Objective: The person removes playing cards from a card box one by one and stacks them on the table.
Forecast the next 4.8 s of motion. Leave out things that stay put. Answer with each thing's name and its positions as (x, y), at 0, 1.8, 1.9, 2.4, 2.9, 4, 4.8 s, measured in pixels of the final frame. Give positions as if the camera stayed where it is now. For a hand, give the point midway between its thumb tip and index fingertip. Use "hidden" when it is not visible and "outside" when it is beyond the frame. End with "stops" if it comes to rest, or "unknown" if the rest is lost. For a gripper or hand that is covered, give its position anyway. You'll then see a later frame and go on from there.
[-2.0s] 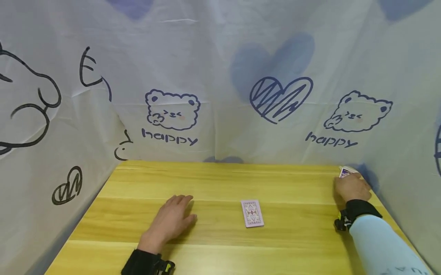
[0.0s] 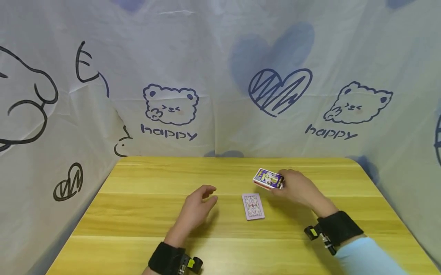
purple playing card box: (268, 180) (213, 193) (213, 193) (216, 193) (217, 193) (216, 193) (205, 198)
red-backed playing card: hidden hidden hidden hidden (224, 210) (228, 215) (269, 190)
left hand: (216, 188) (200, 177) (200, 176) (203, 175) (205, 176) (207, 177) (197, 184)
right hand: (270, 182) (225, 198) (225, 198) (226, 199) (227, 200) (230, 206) (269, 188)

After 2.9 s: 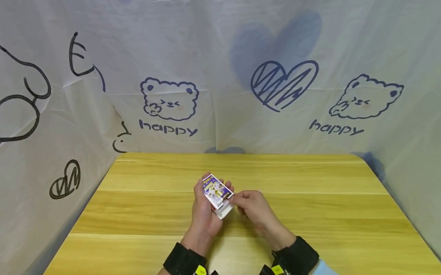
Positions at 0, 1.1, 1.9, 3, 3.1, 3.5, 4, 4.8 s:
purple playing card box: (217, 192) (216, 193) (206, 197) (208, 198) (208, 198) (209, 198) (210, 199) (216, 199)
red-backed playing card: (225, 209) (229, 214) (270, 188) (254, 203) (254, 203) (255, 204) (254, 205) (251, 201)
left hand: (205, 173) (207, 174) (197, 181) (200, 181) (200, 181) stops
right hand: (228, 199) (231, 204) (272, 186) (260, 201) (260, 201) (259, 201) (256, 197) (230, 209)

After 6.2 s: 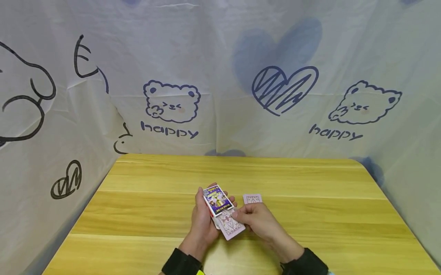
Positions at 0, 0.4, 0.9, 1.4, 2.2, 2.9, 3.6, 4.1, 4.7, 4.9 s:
purple playing card box: (218, 200) (208, 200) (209, 201) (211, 200) (213, 200) (221, 197) stops
red-backed playing card: (230, 223) (245, 206) (260, 202) (255, 206) (256, 208) (255, 203) stops
left hand: (206, 183) (197, 188) (200, 187) (202, 185) (204, 184) (209, 178) (214, 179) (217, 183) stops
right hand: (231, 214) (249, 200) (264, 199) (259, 203) (260, 206) (240, 201) (235, 208) stops

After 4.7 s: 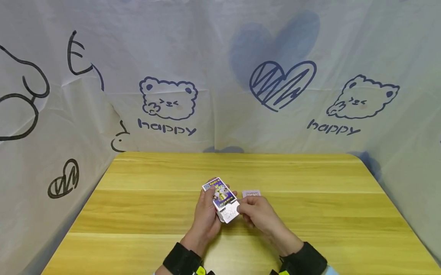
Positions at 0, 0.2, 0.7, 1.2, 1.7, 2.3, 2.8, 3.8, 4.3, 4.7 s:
purple playing card box: (220, 195) (221, 195) (222, 195) (216, 193) (218, 194) (213, 194) (211, 194) (214, 194) (215, 194) (221, 195)
red-backed playing card: (229, 212) (231, 213) (234, 219) (234, 220) (230, 215) (249, 199) (257, 202) (255, 204) (255, 205) (255, 196)
left hand: (213, 180) (214, 181) (215, 181) (211, 180) (212, 184) (203, 185) (201, 182) (204, 182) (204, 181) (207, 180)
right hand: (235, 205) (234, 205) (234, 206) (237, 210) (233, 203) (254, 190) (260, 195) (258, 199) (259, 196) (243, 192)

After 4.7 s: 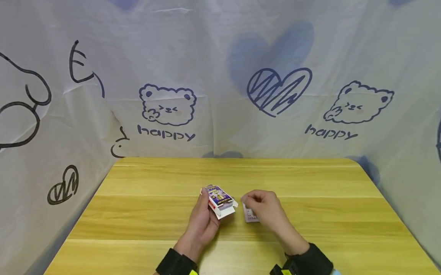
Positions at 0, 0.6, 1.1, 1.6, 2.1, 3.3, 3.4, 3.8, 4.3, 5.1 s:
purple playing card box: (220, 199) (222, 201) (223, 201) (222, 201) (222, 201) (218, 200) (218, 200) (215, 200) (209, 202) (211, 203)
red-backed playing card: hidden hidden hidden hidden (229, 212) (226, 217) (227, 219) (226, 221) (244, 197) (252, 203)
left hand: (206, 185) (216, 189) (217, 189) (216, 190) (215, 190) (212, 190) (213, 190) (209, 190) (201, 186) (202, 185)
right hand: (241, 196) (236, 207) (235, 206) (235, 205) (234, 206) (232, 210) (232, 210) (232, 215) (251, 196) (257, 201)

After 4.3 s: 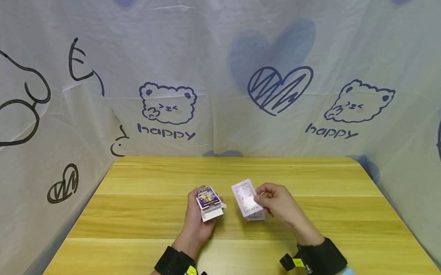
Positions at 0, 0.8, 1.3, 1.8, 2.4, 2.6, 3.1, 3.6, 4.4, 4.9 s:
purple playing card box: (209, 201) (211, 202) (211, 202) (212, 203) (215, 202) (220, 201) stops
red-backed playing card: (247, 197) (254, 203) (254, 206) (254, 206) (251, 201) stops
left hand: (202, 185) (202, 184) (202, 184) (202, 184) (204, 184) (206, 185) stops
right hand: (251, 195) (257, 200) (260, 206) (260, 206) (252, 196) (239, 201) (235, 210) stops

